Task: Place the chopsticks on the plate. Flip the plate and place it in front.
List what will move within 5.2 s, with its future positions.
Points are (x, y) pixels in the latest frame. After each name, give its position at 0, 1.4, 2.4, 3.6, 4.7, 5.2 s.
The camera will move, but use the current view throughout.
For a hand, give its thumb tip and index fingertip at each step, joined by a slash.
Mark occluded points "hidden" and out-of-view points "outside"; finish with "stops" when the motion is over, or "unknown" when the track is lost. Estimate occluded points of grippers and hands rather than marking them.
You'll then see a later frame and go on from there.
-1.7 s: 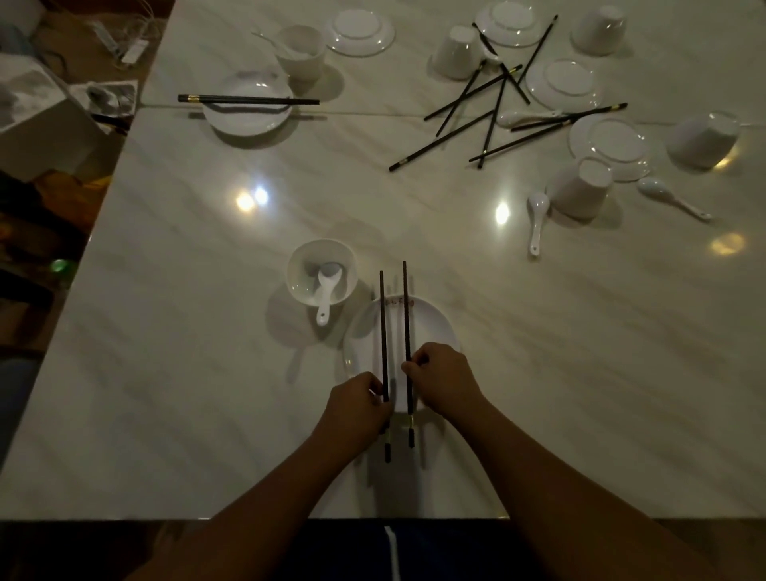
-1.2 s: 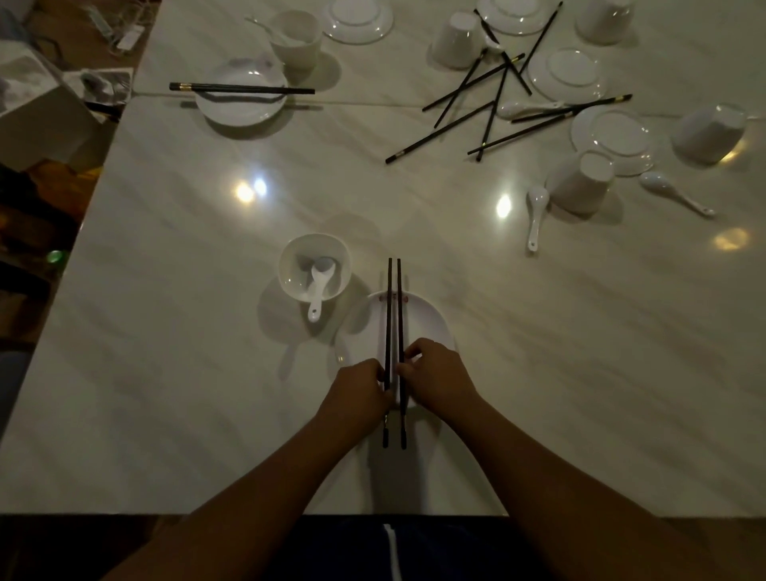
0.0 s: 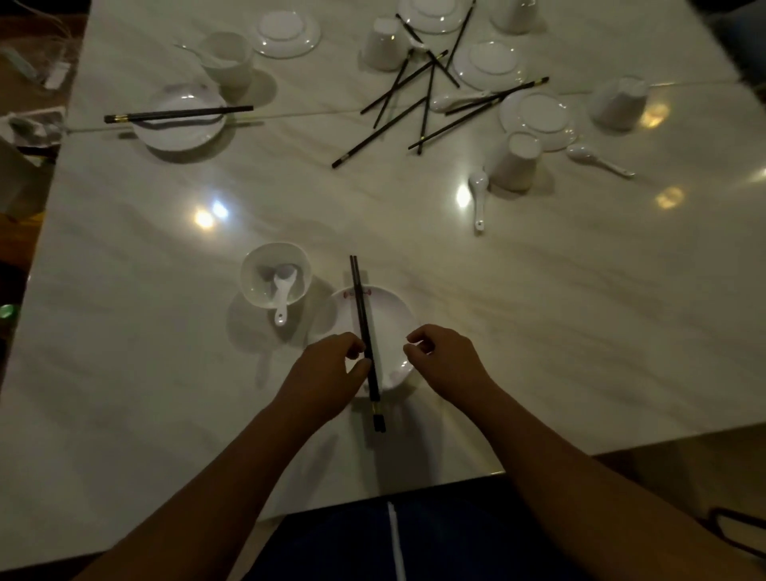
white plate with red lettering: (539, 119) (539, 119) (552, 100) (736, 233) (701, 261) (696, 263)
left hand: (371, 356)/(367, 342) (578, 128)/(567, 125) (540, 74)/(544, 76) (717, 251)/(670, 237) (665, 271)/(655, 256) (656, 273)/(647, 267)
right hand: (407, 343)/(408, 338) (592, 136)/(588, 131) (572, 105)/(570, 111) outside/(753, 239) (736, 261)/(726, 260) (723, 259)/(721, 256)

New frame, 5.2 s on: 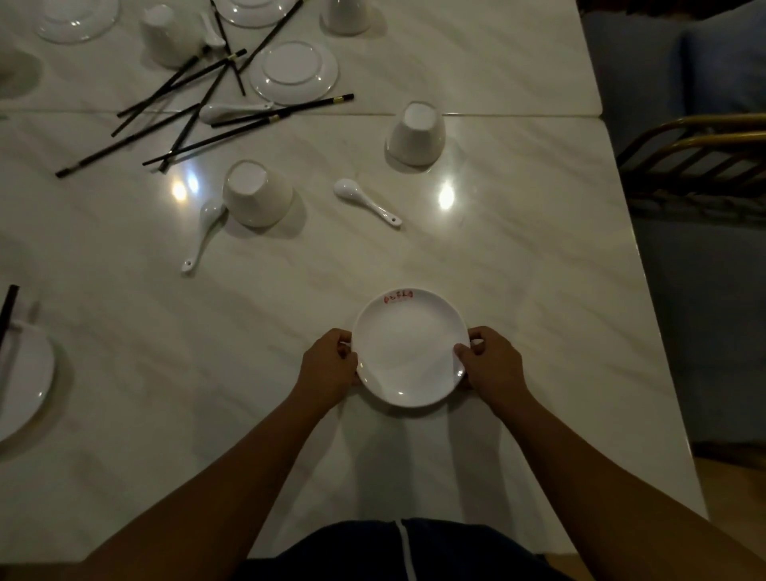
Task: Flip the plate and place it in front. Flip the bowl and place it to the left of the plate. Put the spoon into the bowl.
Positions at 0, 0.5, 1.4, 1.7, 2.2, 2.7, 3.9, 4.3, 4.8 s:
small white bowl: (256, 193) (256, 193) (255, 186) (262, 190) (295, 240) (316, 271) (318, 278) stops
white ceramic spoon: (203, 234) (203, 234) (203, 234) (203, 234) (203, 234) (203, 234) (207, 221) (276, 273) (306, 308)
left hand: (354, 352)/(355, 342) (353, 353)/(360, 336) (269, 201)/(247, 163) (286, 201)/(255, 154) (290, 217)/(285, 216) (282, 263)/(297, 261) (201, 232)/(193, 233) (274, 273)/(281, 281) (304, 301)/(288, 291)
right hand: (456, 345)/(460, 340) (457, 350)/(464, 343) (342, 254)/(343, 233) (342, 255)/(342, 232) (335, 223)/(328, 224) (341, 235)/(323, 244) (355, 241)/(351, 234) (361, 254)/(353, 241) (359, 258)/(358, 261)

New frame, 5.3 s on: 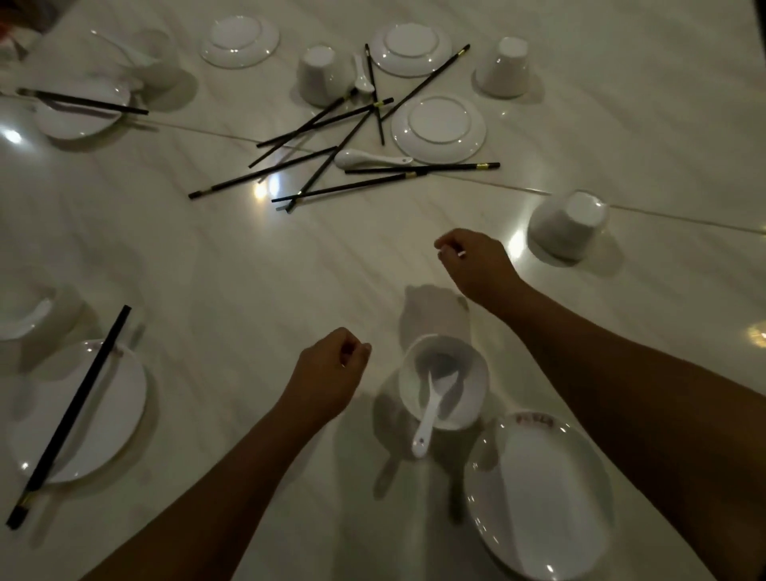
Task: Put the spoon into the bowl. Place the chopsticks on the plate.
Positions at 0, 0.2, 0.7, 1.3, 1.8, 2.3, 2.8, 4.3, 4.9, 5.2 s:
black chopstick with gold band: (329, 161) (329, 161) (332, 160) (327, 177) (341, 244) (495, 387) (515, 488) (525, 482) (519, 472) (519, 472)
black chopstick with gold band: (351, 186) (351, 186) (369, 202) (420, 233) (452, 247) (604, 412) (561, 518) (533, 486) (524, 474) (524, 474)
left hand: (365, 342)/(357, 357) (313, 286)/(313, 295) (290, 186)/(292, 195) (301, 200)/(300, 199) (324, 305)/(334, 301) (493, 489)/(513, 485) (537, 559)/(528, 550) (544, 554)/(534, 496) outside outside
right hand: (444, 249)/(435, 246) (384, 214)/(376, 205) (370, 198)/(363, 196) (425, 230)/(415, 226) (463, 254)/(455, 240) (618, 415)/(602, 401) (574, 514)/(564, 500) (547, 482)/(551, 479) outside outside

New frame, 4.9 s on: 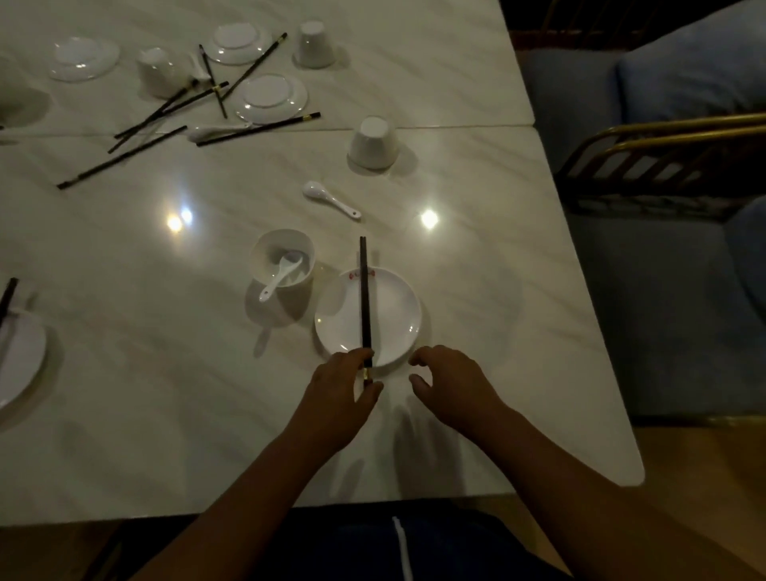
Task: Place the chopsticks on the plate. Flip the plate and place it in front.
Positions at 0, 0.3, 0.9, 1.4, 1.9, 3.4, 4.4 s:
left hand: (380, 380)/(372, 346) (432, 411)/(431, 381) (570, 361)/(549, 341) (598, 397)/(571, 384) (529, 275)/(504, 273) (308, 64)/(292, 74) (238, 79)/(233, 120)
right hand: (408, 373)/(410, 355) (459, 403)/(461, 385) (604, 355)/(591, 341) (614, 360)/(594, 345) (536, 237)/(518, 230) (324, 61)/(303, 64) (302, 80)/(275, 68)

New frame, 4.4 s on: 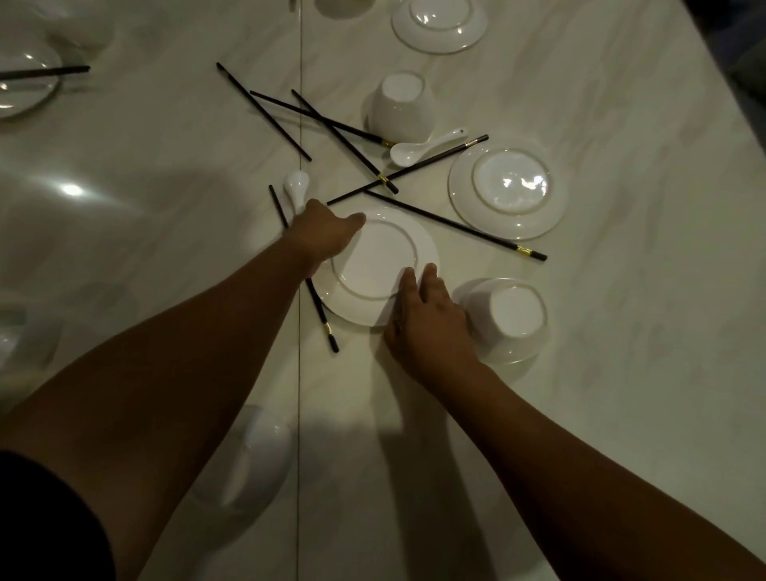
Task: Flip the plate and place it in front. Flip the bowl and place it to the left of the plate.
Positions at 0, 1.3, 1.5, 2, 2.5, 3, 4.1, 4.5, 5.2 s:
white plate with red lettering: (375, 264) outside outside outside outside outside stops
small white bowl: (243, 458) (243, 458) (243, 458) (243, 458) (243, 458) (243, 458) (243, 459) (176, 509) (149, 563)
left hand: (367, 210)/(328, 218) outside outside outside outside outside (255, 477)/(212, 405) (108, 518)/(169, 499) (125, 574)/(129, 541)
right hand: (387, 314)/(409, 263) outside outside outside outside outside (309, 490)/(330, 443) (219, 489)/(214, 490) (181, 531)/(188, 513)

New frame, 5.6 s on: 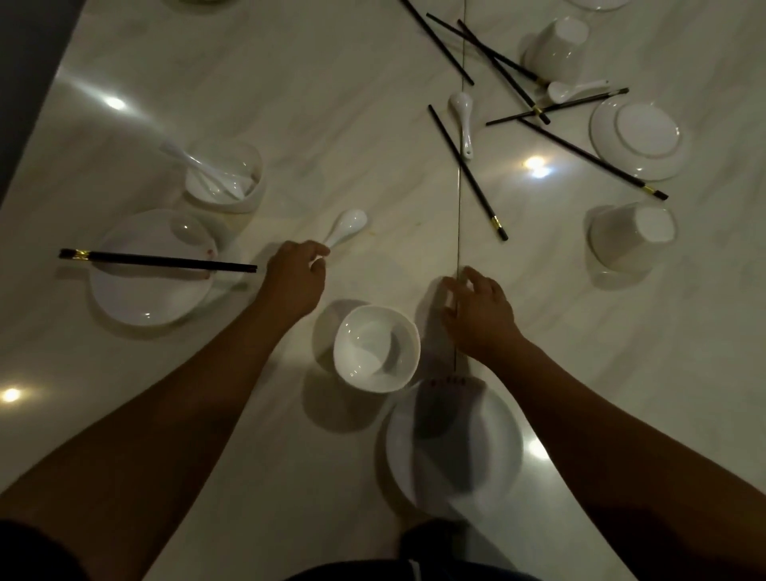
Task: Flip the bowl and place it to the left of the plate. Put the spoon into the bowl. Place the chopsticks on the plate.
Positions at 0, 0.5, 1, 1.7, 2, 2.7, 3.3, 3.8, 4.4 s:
white ceramic spoon: (336, 235) (332, 235) (320, 316) (426, 412) (381, 375) (353, 343) (343, 384) stops
black chopstick with gold band: (468, 172) (468, 172) (468, 172) (468, 172) (468, 172) (468, 172) (468, 172) (466, 163) (549, 132)
left hand: (317, 259)/(324, 251) (330, 243)/(320, 243) (325, 323)/(322, 323) (461, 468)/(449, 467) (422, 442)/(407, 444) (380, 390)/(363, 383) (451, 302)/(438, 275) (447, 242)/(434, 214) (479, 161)/(472, 149)
right hand: (443, 306)/(447, 276) (435, 307)/(440, 280) (419, 330)/(427, 339) (514, 399)/(512, 387) (513, 406)/(509, 392) (509, 397)/(506, 387) (518, 286)/(516, 276) (491, 196)/(491, 189) (558, 170)/(555, 164)

